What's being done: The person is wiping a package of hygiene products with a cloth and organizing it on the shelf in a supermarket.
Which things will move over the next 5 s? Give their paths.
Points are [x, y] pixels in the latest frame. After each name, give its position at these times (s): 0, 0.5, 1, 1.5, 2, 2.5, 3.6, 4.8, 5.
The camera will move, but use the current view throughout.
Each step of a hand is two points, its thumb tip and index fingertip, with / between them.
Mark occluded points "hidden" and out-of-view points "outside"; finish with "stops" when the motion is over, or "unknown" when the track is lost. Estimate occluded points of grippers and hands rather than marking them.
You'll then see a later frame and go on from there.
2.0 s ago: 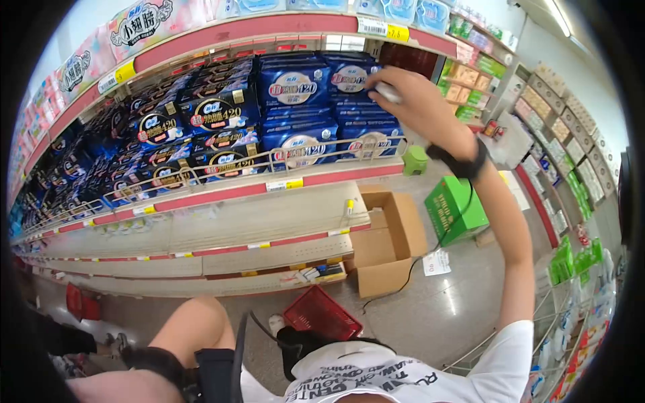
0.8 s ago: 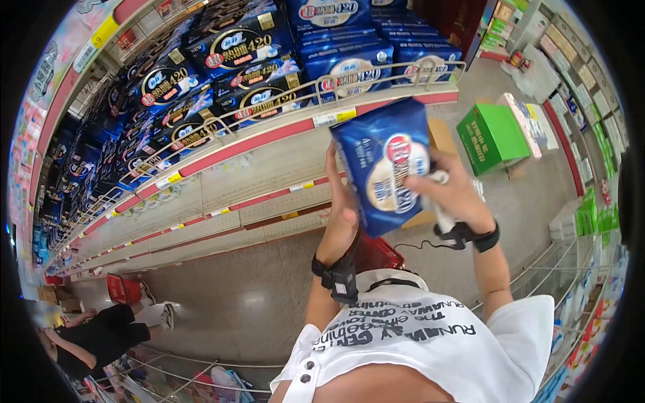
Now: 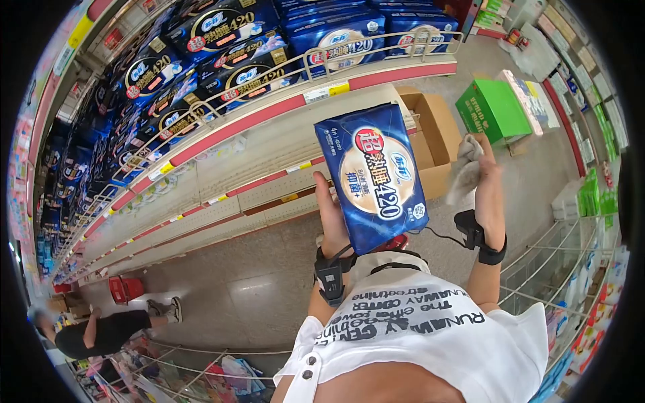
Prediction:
blue sanitary pad package: [374, 177] [367, 196] [349, 197] [345, 191] [338, 188] [336, 188] [346, 193] [349, 213] [332, 206]
white wiping cloth: [465, 169] [374, 145] [425, 148] [433, 150] [410, 141] [431, 153] [418, 164] [336, 202] [322, 227]
left hand: [306, 170]/[369, 146] [311, 184]/[362, 159] [293, 190]/[342, 164] [291, 186]/[333, 163] [292, 175]/[337, 157] [288, 176]/[332, 158] [299, 174]/[343, 163] [305, 198]/[348, 178] [286, 196]/[333, 176]
right hand: [481, 149]/[466, 142] [382, 158]/[383, 132] [439, 129]/[444, 119] [442, 135]/[440, 109] [420, 152]/[416, 125] [426, 155]/[423, 134] [421, 133]/[410, 135] [356, 208]/[330, 191] [342, 236]/[320, 217]

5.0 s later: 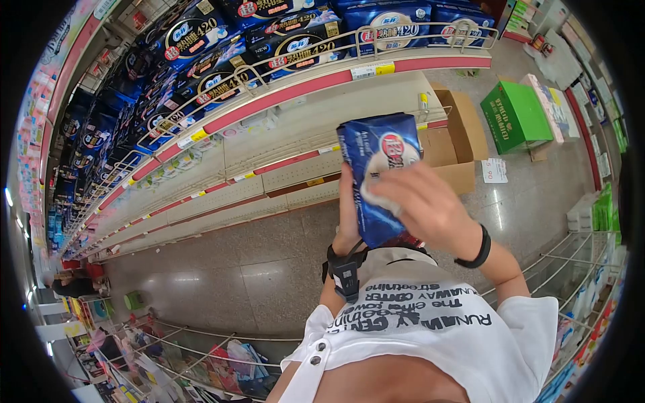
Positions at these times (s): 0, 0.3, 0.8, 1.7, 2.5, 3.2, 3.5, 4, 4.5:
blue sanitary pad package: [381, 177] [366, 177] [372, 191] [376, 183] [388, 182] [397, 181] [397, 180] hidden hidden
white wiping cloth: [379, 191] [392, 233] [373, 138] [401, 238] hidden hidden hidden hidden hidden
left hand: [334, 163]/[383, 147] [314, 163]/[370, 145] [307, 173]/[365, 144] [321, 170]/[379, 151] unknown
right hand: [396, 203]/[381, 178] [404, 232]/[384, 220] [391, 152]/[368, 129] [423, 248]/[405, 243] unknown

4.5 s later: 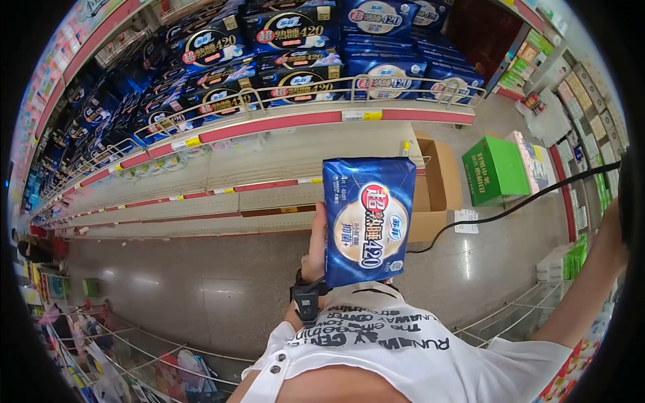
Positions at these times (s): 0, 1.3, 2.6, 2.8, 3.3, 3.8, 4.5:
blue sanitary pad package: hidden [352, 215] [348, 219] [344, 211] [351, 219] [348, 213] [345, 203]
white wiping cloth: hidden [419, 201] [338, 205] [341, 254] [370, 173] [414, 194] [408, 203]

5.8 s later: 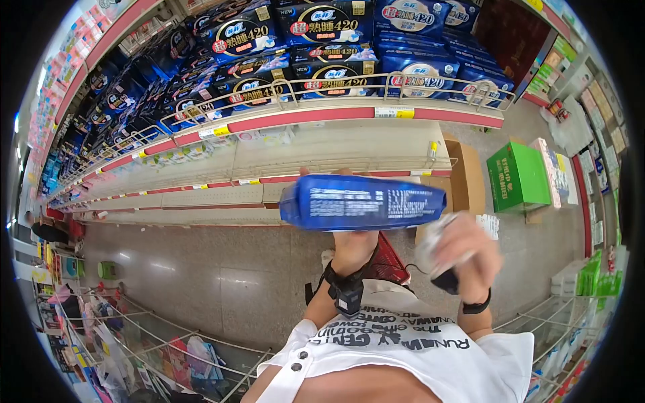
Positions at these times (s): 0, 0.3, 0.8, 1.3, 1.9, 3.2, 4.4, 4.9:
blue sanitary pad package: [363, 203] [377, 214] [376, 213] [373, 212] [380, 213] [372, 208] [369, 205] [376, 203]
white wiping cloth: [437, 245] [462, 217] [468, 223] [464, 221] [469, 222] [455, 177] [396, 245] [430, 204]
left hand: [351, 232]/[333, 165] [353, 231]/[338, 157] [367, 220]/[345, 163] [362, 224]/[342, 169] [381, 230]/[354, 169] [301, 196]/[369, 173] [317, 173]/[373, 166] [343, 183]/[347, 155]
right hand: [444, 262]/[439, 245] [420, 243]/[452, 166] [418, 236]/[443, 181] [416, 232]/[438, 183] [420, 233]/[443, 188] [452, 172]/[446, 156] [402, 257]/[396, 251] [421, 194]/[426, 182]

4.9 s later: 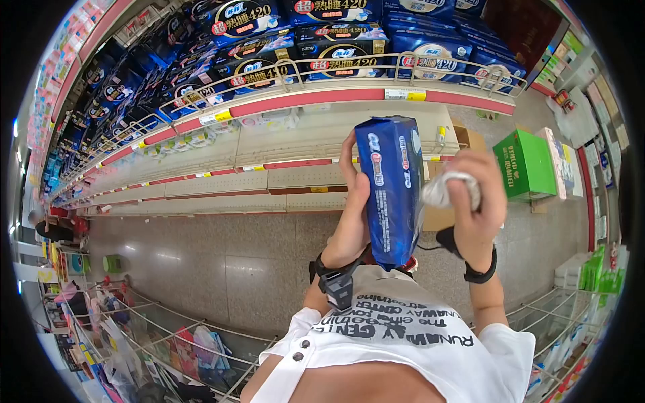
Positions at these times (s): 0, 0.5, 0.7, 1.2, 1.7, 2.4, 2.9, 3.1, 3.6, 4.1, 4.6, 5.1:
blue sanitary pad package: [390, 188] [371, 183] [352, 174] [347, 191] [367, 160] [349, 170] [355, 173] [372, 182] [405, 201] [401, 196] [354, 167] [336, 170]
white wiping cloth: [450, 190] [390, 218] [431, 224] [468, 204] [471, 192] [475, 168] [343, 239] [435, 226] [505, 190] [493, 181] [403, 196] [371, 246]
left hand: [356, 167]/[358, 137] [337, 162]/[353, 137] [319, 179]/[292, 152] [332, 224]/[312, 175] [388, 208]/[337, 170] [372, 198]/[321, 161] [354, 192]/[343, 158] [397, 231]/[360, 165] [413, 258]/[390, 177] [406, 248]/[385, 173] [316, 160]/[351, 143] [308, 170]/[335, 156]
right hand: [440, 179]/[446, 167] [397, 234]/[393, 214] [426, 233]/[430, 220] [467, 201]/[471, 186] [407, 209]/[425, 174] [452, 168]/[479, 117] [363, 274]/[356, 252] [421, 264]/[451, 240] [505, 186]/[532, 170] [469, 180]/[490, 161] [395, 212]/[410, 192] [377, 244]/[374, 227]

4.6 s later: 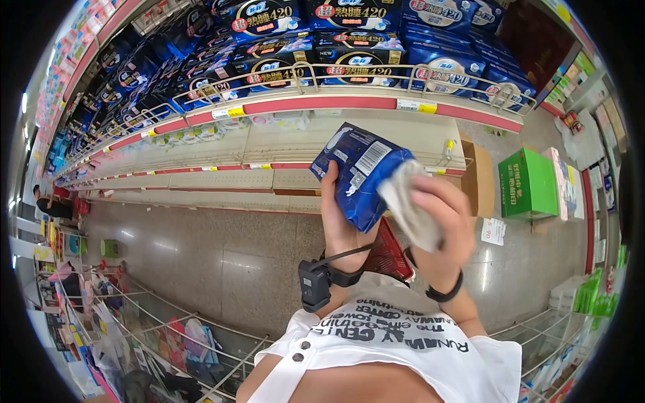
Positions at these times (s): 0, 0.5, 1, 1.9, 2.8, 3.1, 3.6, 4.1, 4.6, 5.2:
blue sanitary pad package: [363, 173] [346, 174] [460, 168] [496, 25] [540, 44] [584, 92] [534, 38] [489, 14] [491, 20] [490, 11]
white wiping cloth: [409, 205] [374, 251] [512, 221] [523, 57] [565, 106] [587, 144] [555, 93] [514, 54] [514, 54] [478, 64]
left hand: [327, 163]/[362, 150] [318, 172]/[345, 161] [469, 191]/[466, 150] [467, 9]/outside [512, 48]/[534, 15] [545, 95]/[558, 68] [514, 66]/[497, 39] [348, 180]/[346, 170] [322, 204]/[319, 196] [316, 204]/[313, 197]
right hand: [400, 220]/[416, 202] [379, 250]/[379, 233] [509, 204]/[503, 161] [515, 28]/[520, 19] [543, 60]/[548, 42] [580, 114]/[593, 88] [542, 63]/[541, 67] [500, 26]/[504, 32] [502, 36]/[509, 37] [465, 66]/[464, 45]

